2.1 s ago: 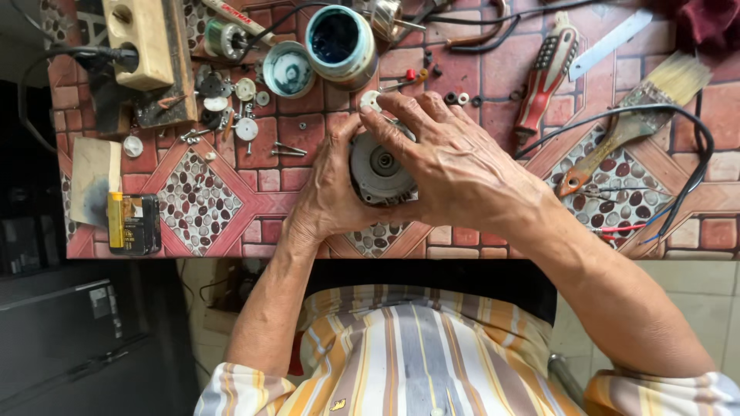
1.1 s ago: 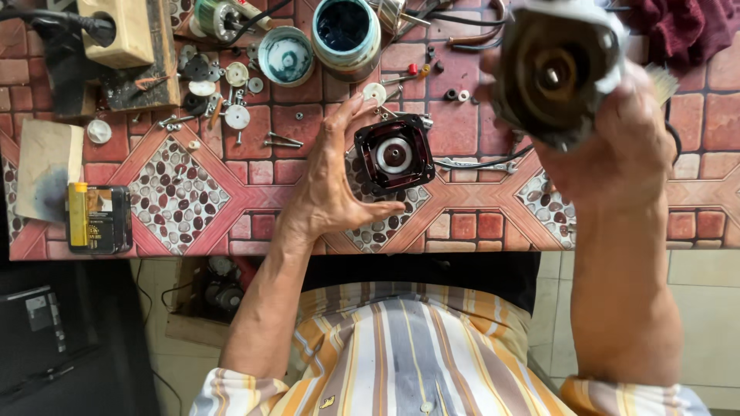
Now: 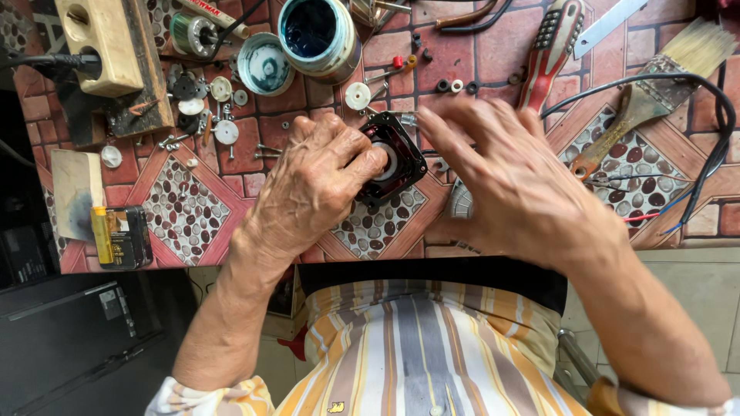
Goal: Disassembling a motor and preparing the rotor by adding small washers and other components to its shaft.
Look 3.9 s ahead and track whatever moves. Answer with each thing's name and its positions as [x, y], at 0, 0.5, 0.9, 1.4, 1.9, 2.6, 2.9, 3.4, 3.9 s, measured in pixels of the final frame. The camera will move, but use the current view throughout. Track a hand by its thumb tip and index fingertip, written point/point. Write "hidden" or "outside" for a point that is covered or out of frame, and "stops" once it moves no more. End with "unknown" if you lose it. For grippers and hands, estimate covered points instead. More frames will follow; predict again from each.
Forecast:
silver metal motor end cover: [460, 201] [460, 201] [460, 201] [460, 201] [460, 201] [486, 210] [482, 208] [476, 215] [474, 228]
black motor stator housing: [390, 159] [392, 162] [389, 163] [388, 163] [386, 161] [393, 154] [393, 154] [393, 154] [362, 162]
left hand: [357, 146]/[376, 156] [375, 144]/[375, 158] [400, 143]/[362, 162] [345, 159]/[382, 156] [389, 153]/[344, 166] [352, 146]/[374, 150] [354, 151]/[371, 153] [396, 215]/[319, 102] [397, 201]/[311, 107]
right hand: [425, 230]/[418, 110] [407, 206]/[371, 110] [403, 209]/[380, 109] [406, 209]/[385, 115] [404, 214]/[385, 114] [464, 254]/[500, 175] [461, 254]/[493, 176] [461, 260]/[493, 183] [476, 224]/[505, 171]

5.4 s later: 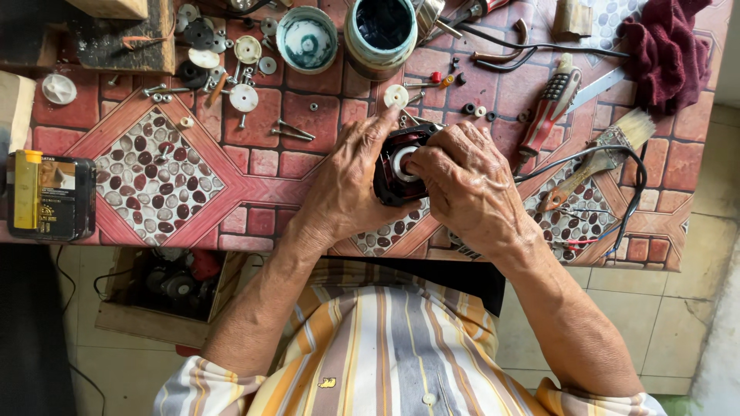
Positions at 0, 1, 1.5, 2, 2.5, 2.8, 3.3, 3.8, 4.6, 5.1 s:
silver metal motor end cover: [462, 243] [462, 243] [462, 243] [479, 223] [528, 247] [459, 253] [411, 265] [349, 253] [327, 194] [332, 193]
silver rotor with shaft: [406, 163] [408, 163] [414, 162] [414, 162] [414, 162] [414, 162] [414, 162] [414, 162] [410, 165] [424, 162]
left hand: [420, 201]/[395, 107] [430, 192]/[409, 127] [440, 198]/[408, 127] [443, 203]/[414, 128] [441, 223]/[413, 95] [449, 276]/[438, 182] [428, 300]/[425, 226] [382, 310]/[351, 206] [352, 241]/[287, 146] [378, 201]/[358, 153]
right hand: [430, 157]/[413, 162] [433, 155]/[425, 166] [437, 168]/[446, 129] [468, 266]/[525, 193] [612, 262]/[523, 223] [527, 250]/[451, 245] [466, 243]/[405, 253] [427, 259]/[408, 265] [414, 164]/[420, 164] [585, 151]/[583, 139]

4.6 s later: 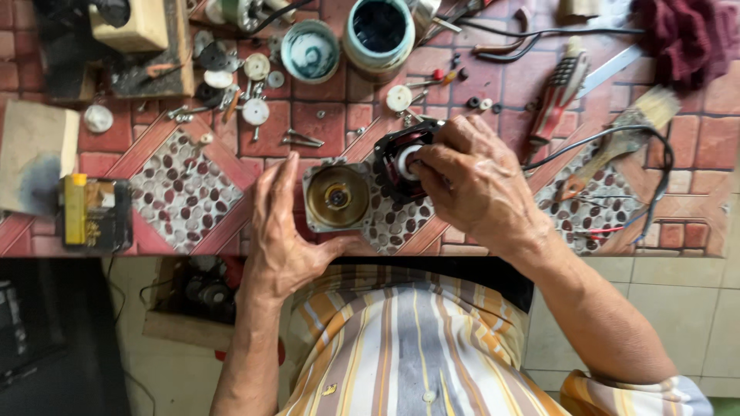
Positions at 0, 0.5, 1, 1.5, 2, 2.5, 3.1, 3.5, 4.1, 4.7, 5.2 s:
black motor stator housing: [405, 162] [405, 162] [405, 162] [424, 164] [412, 167] [405, 168] [412, 163] stops
silver rotor with shaft: [410, 162] [424, 158] [424, 158] [430, 160] [420, 164] [413, 160] [471, 147] [447, 254] [344, 301] [279, 308] [316, 273]
left hand: [360, 239]/[292, 153] [378, 198]/[356, 154] [414, 158]/[420, 125] [413, 155]/[437, 158] [437, 147]/[435, 120] [430, 195]/[414, 110] [457, 233]/[393, 89] [452, 336]/[430, 223] [324, 301]/[342, 253] [259, 330]/[260, 283] [294, 288]/[315, 245]
right hand: [412, 160]/[419, 159] [591, 133]/[589, 120] [467, 81]/[464, 59] [436, 210]/[419, 111] [439, 211]/[419, 111] [416, 164]/[424, 172] [485, 123]/[488, 124] [468, 240]/[462, 242] [393, 268]/[384, 260] [351, 319]/[343, 310] [568, 118]/[563, 107]

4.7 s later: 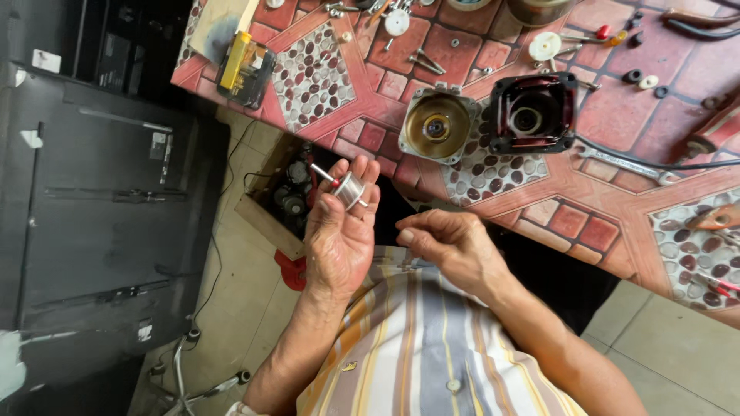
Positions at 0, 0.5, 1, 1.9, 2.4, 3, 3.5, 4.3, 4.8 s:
silver rotor with shaft: [348, 191] [391, 176] [416, 168] [472, 203] [479, 226] [483, 221] [501, 226] [504, 211] [487, 190]
small white plastic spacer: [649, 82] [649, 82] [605, 130] [524, 217] [585, 182] [585, 182] [566, 193] [534, 210] [551, 205]
left hand: [326, 197]/[343, 164] [368, 175]/[401, 155] [395, 169]/[419, 150] [454, 203]/[479, 179] [480, 253]/[478, 190] [492, 246]/[481, 185] [494, 233]/[500, 191] [504, 236]/[498, 170] [477, 200]/[492, 171]
right hand: [403, 235]/[399, 226] outside [651, 83]/[650, 75] [528, 224]/[533, 214] [590, 192]/[581, 184] [599, 199]/[603, 189] [583, 186]/[586, 172] [525, 221]/[530, 206] [544, 219]/[554, 204]

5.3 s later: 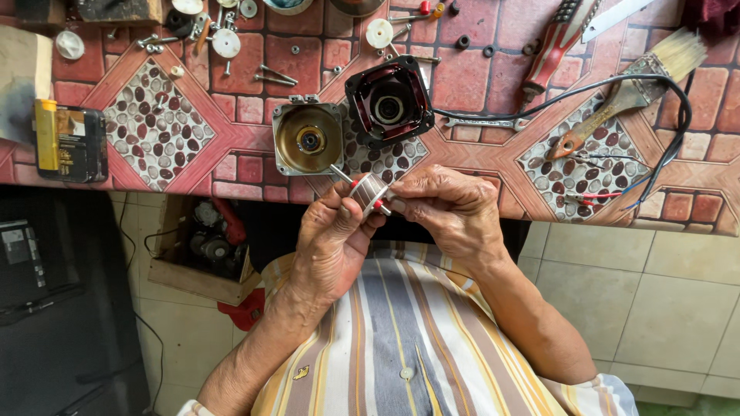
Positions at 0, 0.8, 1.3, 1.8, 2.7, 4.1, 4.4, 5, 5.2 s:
silver rotor with shaft: [368, 193] [366, 201] [383, 197] [392, 206] [396, 205] [407, 215] [412, 217] stops
small white plastic spacer: [391, 193] [391, 197] [443, 130] [443, 130] [443, 130] hidden [429, 202] stops
left hand: [351, 200]/[367, 179] [354, 216]/[361, 181] [388, 222]/[368, 177] [403, 237]/[382, 186] [406, 235]/[385, 186] [419, 233]/[399, 205] [420, 234]/[401, 207] stops
right hand: [388, 203]/[391, 188] [390, 200]/[391, 191] [442, 173]/[431, 142] [409, 212]/[413, 208] [411, 210]/[415, 197] [439, 144]/[433, 132] [434, 207]/[431, 199] stops

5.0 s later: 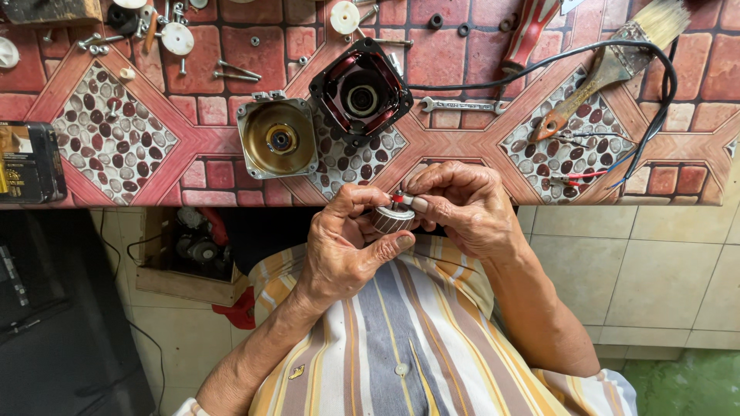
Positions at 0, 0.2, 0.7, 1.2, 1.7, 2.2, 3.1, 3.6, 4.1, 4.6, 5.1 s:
silver rotor with shaft: [393, 217] [393, 218] [393, 217] [392, 218] [393, 217] [398, 199] [407, 185] [410, 191] [417, 190] stops
small white plastic spacer: [407, 200] [407, 200] [407, 200] [406, 199] [405, 199] [470, 34] stops
small black rubber spacer: [436, 21] [436, 21] [436, 21] [436, 21] [436, 21] [436, 21] [436, 21] [524, 58] [498, 152] [472, 168] [467, 166]
left hand: [405, 236]/[386, 206] [406, 236]/[387, 206] [405, 236]/[386, 205] [401, 236]/[382, 205] [400, 237]/[379, 204] [415, 220]/[395, 187] [419, 209]/[407, 175] [420, 217]/[413, 180] [427, 216]/[418, 176] [431, 213]/[419, 175] [434, 211]/[419, 175]
right hand: [411, 203]/[415, 194] [412, 202]/[418, 195] [411, 204]/[419, 197] [412, 203]/[417, 196] [411, 202]/[420, 196] [497, 83]/[496, 75] [475, 1]/outside [536, 67]/[521, 41] [514, 157]/[495, 146] [482, 176]/[485, 161] [473, 173]/[483, 157]

